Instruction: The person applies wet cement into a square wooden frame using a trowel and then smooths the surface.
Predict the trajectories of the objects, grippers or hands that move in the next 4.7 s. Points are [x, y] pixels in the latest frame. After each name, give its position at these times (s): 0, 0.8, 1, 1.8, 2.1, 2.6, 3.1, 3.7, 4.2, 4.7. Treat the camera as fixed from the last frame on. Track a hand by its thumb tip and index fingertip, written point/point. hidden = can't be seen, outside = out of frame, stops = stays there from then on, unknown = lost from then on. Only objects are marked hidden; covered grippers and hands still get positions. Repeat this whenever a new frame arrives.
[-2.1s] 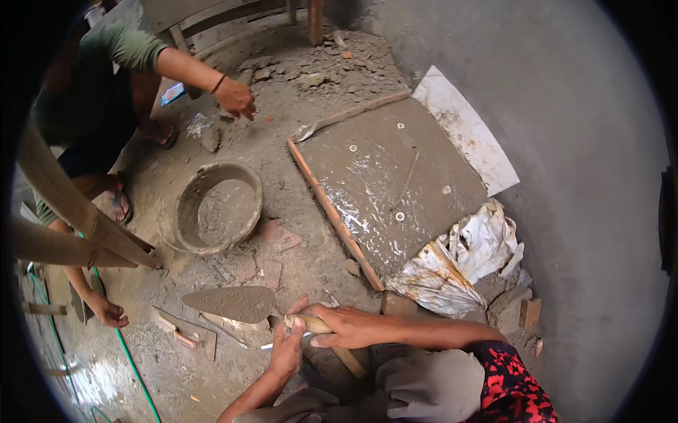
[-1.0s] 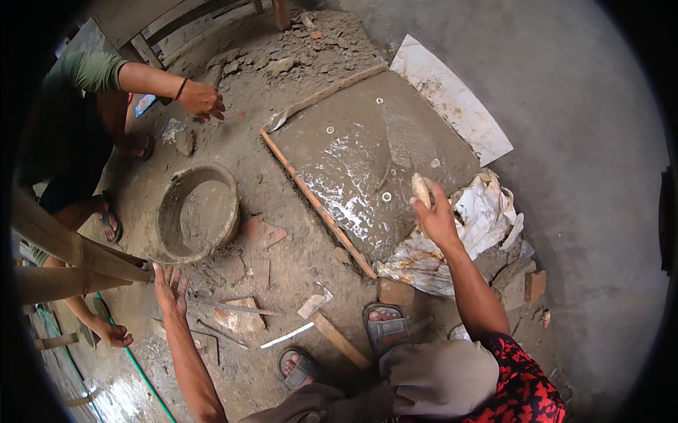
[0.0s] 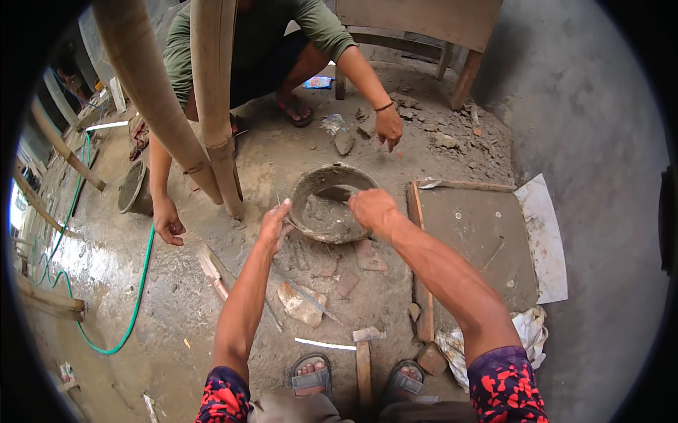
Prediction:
pointed steel trowel with wooden handle: [340, 195] [363, 220] [372, 194] [370, 235] [371, 237] [367, 219] [461, 270] [470, 267] [372, 210] [390, 207]
round cement-coated bucket: [334, 203] [344, 212] [350, 214] [351, 217] [350, 215] [339, 210] [336, 213] [339, 212] [350, 214] [355, 222]
left hand: [289, 201]/[290, 201] [311, 227]/[302, 211] [318, 231]/[308, 214] [322, 231]/[313, 215] [321, 232]/[312, 215] [298, 229]/[290, 221] [292, 227]/[285, 220] [291, 224]/[285, 215] [316, 237]/[304, 222] [334, 239]/[325, 220]
right hand: [367, 208]/[366, 208] [396, 230]/[392, 226] [411, 218]/[407, 204] [397, 246]/[392, 239] [398, 243]/[391, 241] [400, 235]/[394, 229] [469, 309]/[469, 296] [462, 318]/[471, 295] [399, 235]/[390, 222] [418, 218]/[412, 210]

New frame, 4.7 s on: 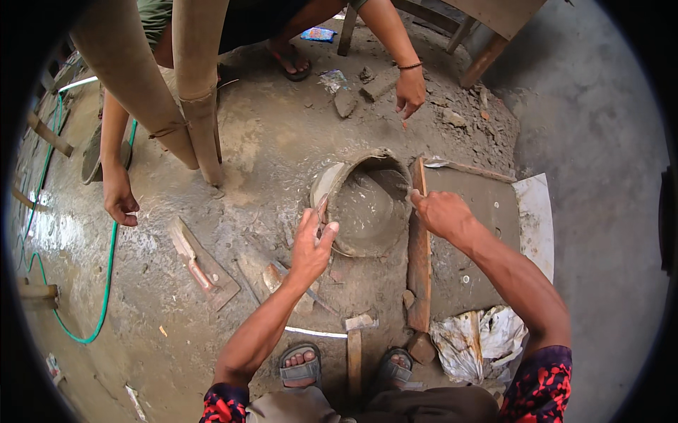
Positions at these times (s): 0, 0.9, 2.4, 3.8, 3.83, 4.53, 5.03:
pointed steel trowel with wooden handle: [398, 187] [390, 207] [449, 286] [461, 252] [452, 247] [394, 179] [391, 217]
round cement-coated bucket: [362, 205] [373, 196] [329, 186] [325, 188] [331, 190] [358, 202] [363, 205]
left hand: [335, 224]/[322, 198] [337, 206]/[327, 179] [280, 201]/[270, 188] [277, 207]/[267, 193] [282, 209]/[271, 194] [321, 227]/[302, 204] [323, 225]/[311, 199]
right hand: [429, 205]/[422, 194] [425, 231]/[420, 216] [471, 327]/[463, 311] [476, 308]/[486, 284] [470, 304]/[478, 277] [433, 217]/[427, 204] [427, 232]/[417, 220]

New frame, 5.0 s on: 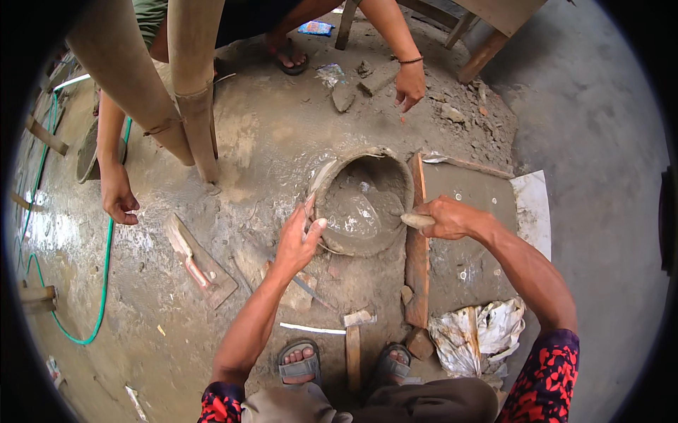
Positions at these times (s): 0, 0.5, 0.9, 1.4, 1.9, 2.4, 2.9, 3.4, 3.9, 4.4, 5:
pointed steel trowel with wooden handle: [390, 214] [365, 227] [357, 212] [442, 268] [451, 310] [448, 310] [455, 306] [464, 281] [457, 265] [456, 286] [465, 303]
round cement-coated bucket: [362, 202] [360, 202] [343, 191] [333, 181] [325, 180] [340, 185] [320, 174] [320, 175] stops
left hand: [321, 222]/[309, 195] [318, 219]/[307, 193] [296, 207]/[284, 185] [283, 193]/[272, 180] [278, 190]/[266, 177] [307, 182]/[296, 143] [297, 167]/[276, 144] unknown
right hand: [426, 229]/[416, 217] [404, 245]/[393, 233] [398, 246]/[387, 230] [468, 316]/[462, 295] [451, 350]/[462, 332] [446, 349]/[454, 332] [450, 348]/[458, 330] [459, 316]/[465, 300] [449, 303]/[459, 287] [450, 324]/[457, 308] [470, 344]/[477, 329]

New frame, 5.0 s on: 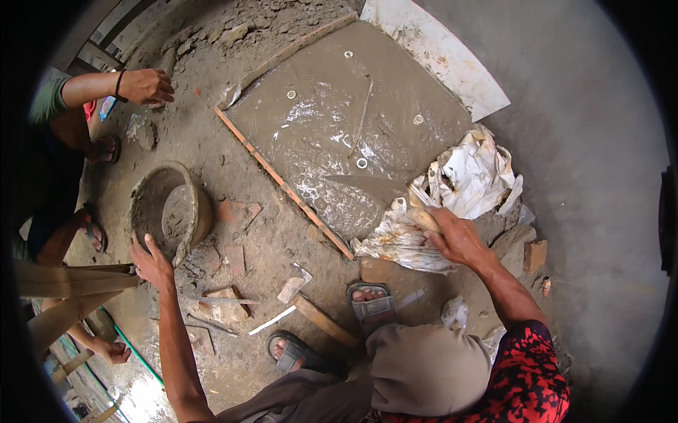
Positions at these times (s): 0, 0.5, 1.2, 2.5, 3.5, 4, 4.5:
pointed steel trowel with wooden handle: [388, 191] [433, 143] [422, 164] [437, 141] [469, 126] [189, 197] [177, 212]
left hand: [147, 236]/[133, 233] [147, 234]/[133, 231] [147, 235]/[134, 232] [148, 235]/[135, 232] [150, 235]/[136, 232] [127, 237]/[120, 241] [139, 239]/[141, 232]
right hand: [432, 234]/[430, 209] [472, 169]/[465, 149] [465, 179]/[450, 165] [482, 142]/[463, 130] [507, 147]/[495, 132] [264, 192]/[239, 177] [203, 198]/[201, 188]

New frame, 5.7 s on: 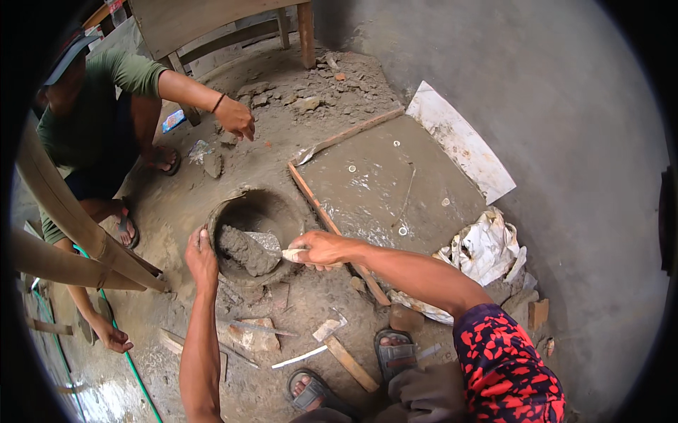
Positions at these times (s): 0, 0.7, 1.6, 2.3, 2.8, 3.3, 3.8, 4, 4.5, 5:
pointed steel trowel with wooden handle: [269, 249] [374, 194] [350, 216] [372, 219] [365, 206] [378, 185] [378, 214] [381, 212] [443, 208] [398, 204]
right hand: [300, 257]/[294, 255] [403, 221]/[398, 203] [374, 238]/[366, 222] [379, 239]/[379, 231] [381, 234]/[380, 219] [383, 201]/[386, 187] [384, 237]/[386, 224] [393, 233]/[395, 220] [460, 234]/[460, 221] [422, 226]/[416, 212]

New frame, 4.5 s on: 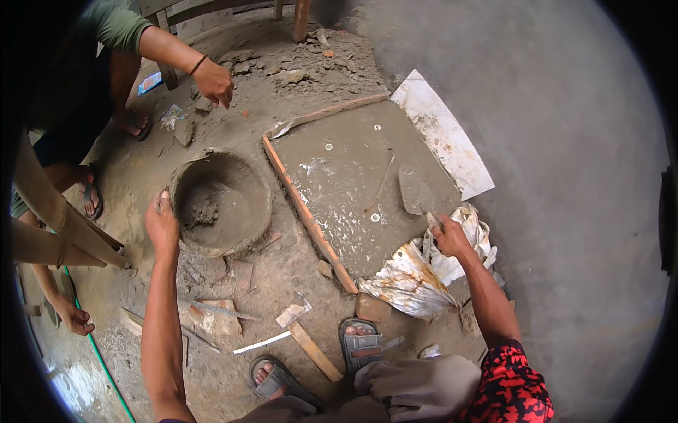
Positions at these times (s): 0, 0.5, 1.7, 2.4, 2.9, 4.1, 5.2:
pointed steel trowel with wooden handle: [420, 199] [373, 190] [459, 198] [447, 197] [456, 193] [443, 196] [411, 211]
round cement-coated bucket: [220, 203] [220, 203] [218, 203] [219, 202] [215, 202] [218, 201] [185, 215]
left hand: [165, 192]/[167, 188] [164, 190]/[165, 188] [163, 189]/[166, 186] [163, 188]/[166, 185] [158, 191]/[160, 188] [159, 190]/[162, 187] [139, 226]/[143, 223]
right hand: [434, 227]/[436, 214] [396, 214]/[391, 199] [463, 218]/[464, 211] [452, 218]/[452, 211] [459, 220]/[460, 211] [440, 227]/[445, 217] [423, 229]/[424, 221]

